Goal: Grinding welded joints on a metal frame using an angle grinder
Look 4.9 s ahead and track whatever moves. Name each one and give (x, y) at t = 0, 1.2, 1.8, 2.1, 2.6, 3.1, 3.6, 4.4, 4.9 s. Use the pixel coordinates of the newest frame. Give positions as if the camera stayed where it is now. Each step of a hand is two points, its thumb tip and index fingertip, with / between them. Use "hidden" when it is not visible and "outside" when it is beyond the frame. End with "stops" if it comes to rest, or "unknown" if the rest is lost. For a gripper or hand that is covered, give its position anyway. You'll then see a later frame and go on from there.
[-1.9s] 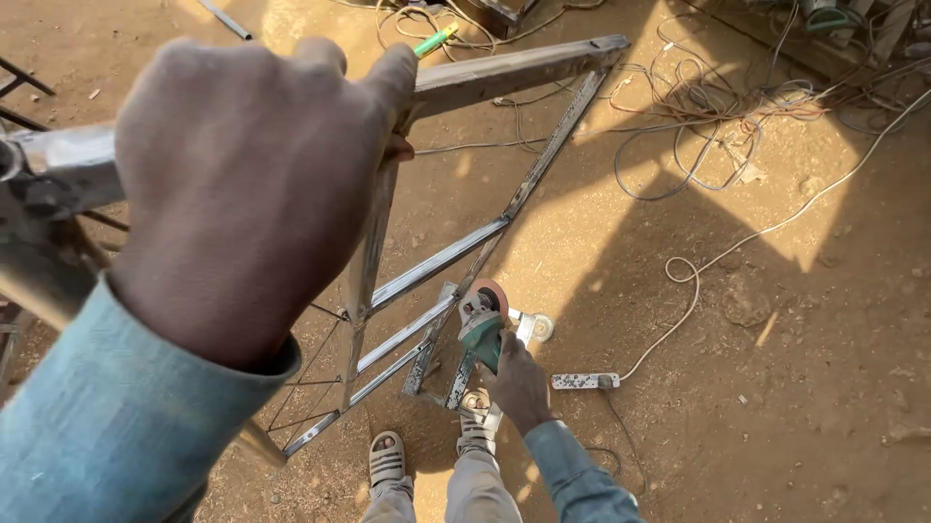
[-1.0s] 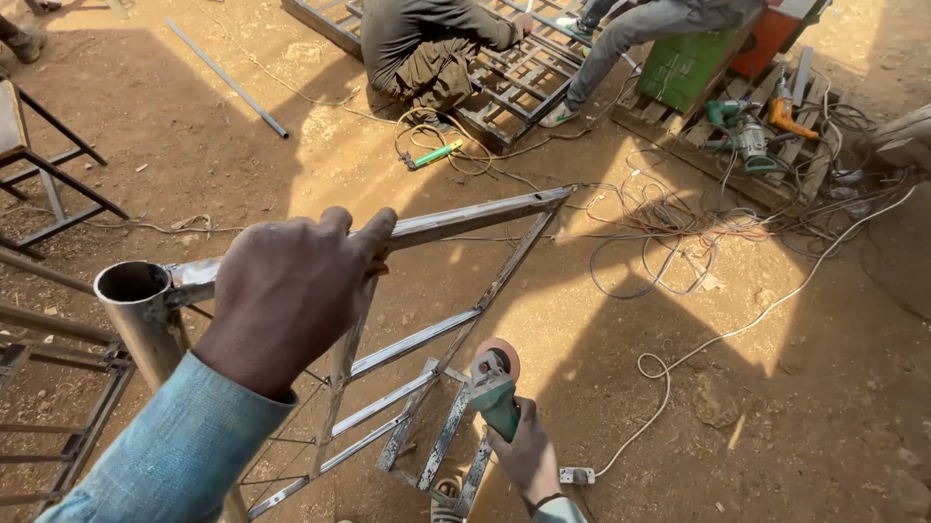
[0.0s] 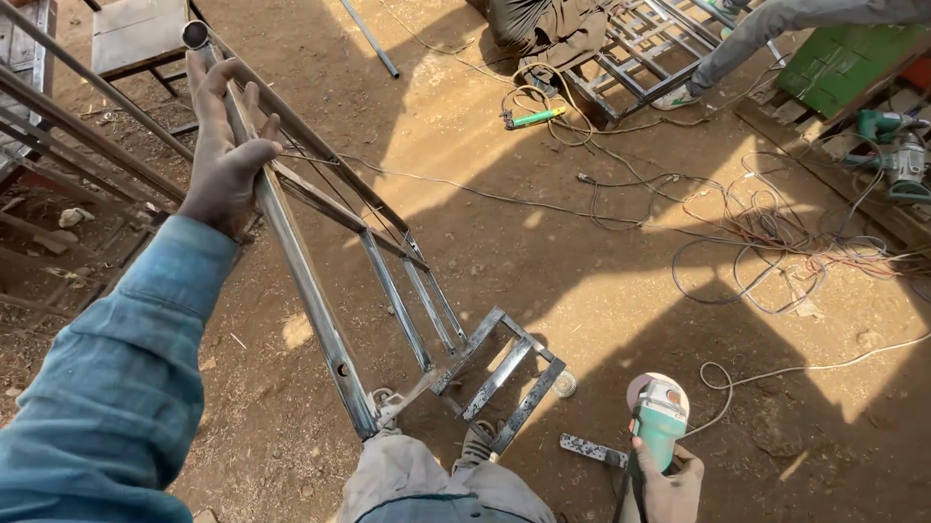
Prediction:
welded steel frame with round top tube: (364, 240) (405, 264) (424, 261) (444, 265) (460, 269) (450, 256) (454, 272) (453, 273) (426, 274)
green angle grinder: (658, 431) (533, 407) (570, 420) (594, 444) (604, 461) (624, 465) (617, 455) (497, 339) (470, 345)
left hand: (274, 149)/(246, 72) (304, 138)/(308, 92) (334, 152)/(332, 81) (370, 152)/(376, 77) (395, 151)/(392, 100) (318, 256)/(288, 253) (320, 277)/(304, 293) (312, 285)/(318, 298) (295, 310)/(306, 331)
right hand: (638, 440)/(668, 453) (514, 416)/(539, 394) (549, 419)/(568, 403) (572, 438)/(590, 428) (582, 456)/(599, 445) (606, 463)/(617, 456) (599, 453)/(610, 445) (482, 333)/(507, 309) (452, 332)/(472, 303)

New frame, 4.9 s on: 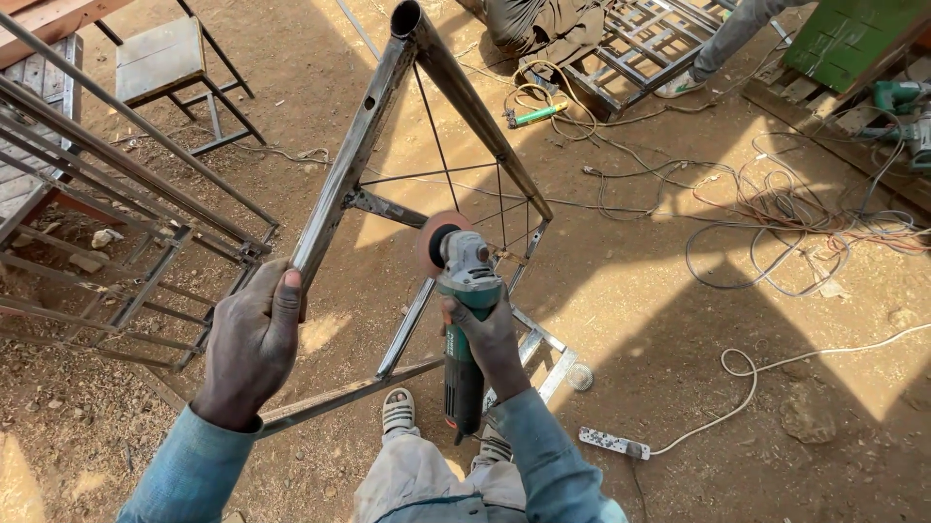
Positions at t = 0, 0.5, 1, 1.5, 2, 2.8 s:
welded steel frame with round top tube: (413, 240) (436, 262) (431, 256) (426, 276) (433, 273) (438, 275)
green angle grinder: (467, 317) (499, 339) (513, 362) (519, 368) (476, 366) (480, 340)
left hand: (290, 273)/(303, 297) (257, 316)/(265, 320) (290, 243)/(273, 243) (268, 260)/(256, 262) (299, 235)/(258, 284) (289, 254)/(253, 309)
right hand: (448, 304)/(469, 278) (492, 323)/(505, 310) (503, 344)/(512, 335) (515, 347)/(524, 336) (474, 347)/(465, 340) (507, 305)/(473, 311)

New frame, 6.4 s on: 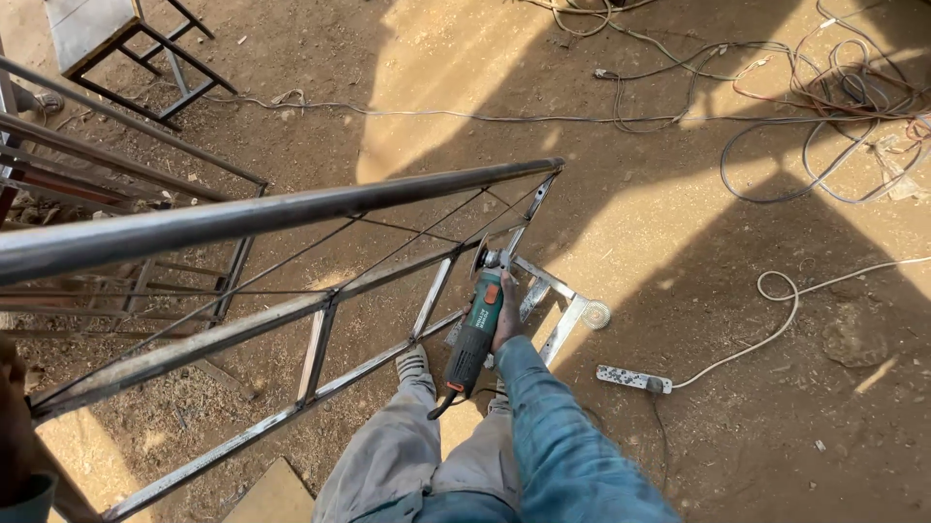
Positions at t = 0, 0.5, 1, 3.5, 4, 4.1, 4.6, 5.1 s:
welded steel frame with round top tube: hidden (291, 317) (263, 332) (531, 302) (541, 311) (541, 312) (490, 312) (479, 323)
green angle grinder: (483, 309) (512, 351) (661, 433) hidden hidden hidden outside (553, 381)
right hand: (503, 275)/(474, 286) (538, 318)/(500, 324) (717, 411)/(664, 392) unknown

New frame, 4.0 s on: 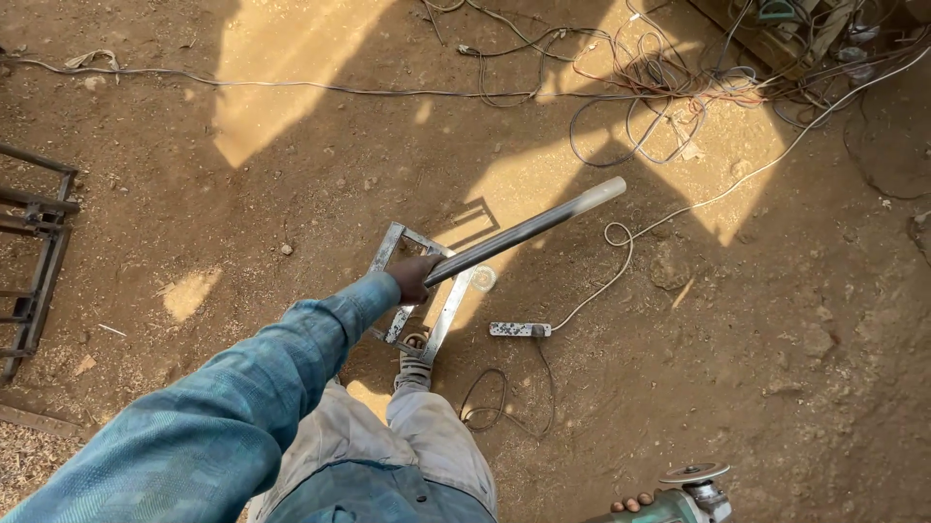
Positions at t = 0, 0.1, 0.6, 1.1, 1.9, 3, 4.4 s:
welded steel frame with round top tube: (444, 272) (444, 272) (397, 276) (387, 288) stops
green angle grinder: hidden hidden (627, 452) (465, 329) (375, 334) (459, 308) (451, 308)
left hand: (419, 298)/(443, 263) (420, 297)/(444, 264) (355, 293)/(350, 265) (293, 330)/(285, 299) (295, 332)/(299, 308) (304, 341)/(299, 304) (304, 340)/(298, 304)

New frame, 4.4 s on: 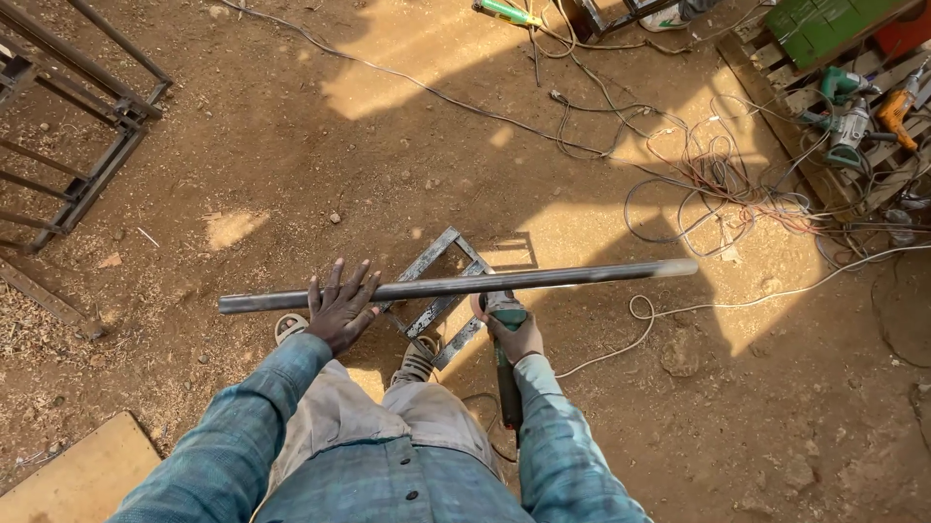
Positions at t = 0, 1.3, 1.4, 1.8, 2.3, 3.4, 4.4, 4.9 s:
welded steel frame with round top tube: (458, 288) (461, 287) (463, 287) (462, 286) (463, 288) (449, 275) (438, 271) (430, 272)
green angle grinder: (506, 324) (438, 330) (454, 330) (459, 330) (494, 328) (398, 329) (331, 322) (379, 331)
left hand: (376, 309)/(379, 275) (367, 304)/(372, 275) (361, 304)/(370, 280) (355, 310)/(370, 284) (321, 322)/(335, 281) (247, 324)/(283, 280) (232, 318)/(277, 281) (227, 323)/(271, 282)
right hand: (474, 319)/(504, 317) (412, 334)/(451, 315) (428, 331)/(467, 317) (433, 328)/(475, 317) (464, 324)/(506, 321) (368, 328)/(420, 317) (304, 324)/(352, 309) (346, 318)/(397, 313)

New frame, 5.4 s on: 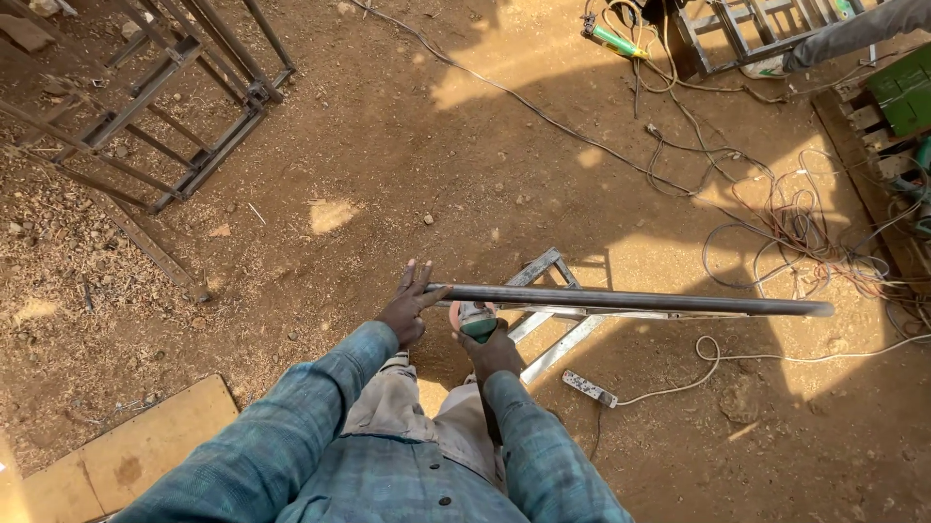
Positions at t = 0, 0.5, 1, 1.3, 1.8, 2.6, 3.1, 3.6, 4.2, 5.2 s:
green angle grinder: (480, 334) (452, 331) (498, 335) (519, 344) (464, 331) (471, 329) (597, 353) (665, 391) (688, 396) (591, 339)
left hand: (415, 317)/(450, 287) (435, 296)/(445, 279) (439, 294)/(446, 279) (437, 295)/(444, 280) (436, 296)/(443, 280) (435, 294)/(444, 278) (441, 297)/(445, 276) (537, 324)/(530, 296) (535, 313)/(551, 287) (538, 314)/(546, 293)
right hand: (456, 331)/(494, 320) (429, 332)/(465, 316) (475, 333)/(514, 324) (493, 331)/(537, 332) (445, 336)/(479, 316) (454, 332)/(486, 316) (575, 350)/(612, 344) (643, 381)/(669, 382) (662, 387)/(694, 395) (578, 344)/(594, 332)

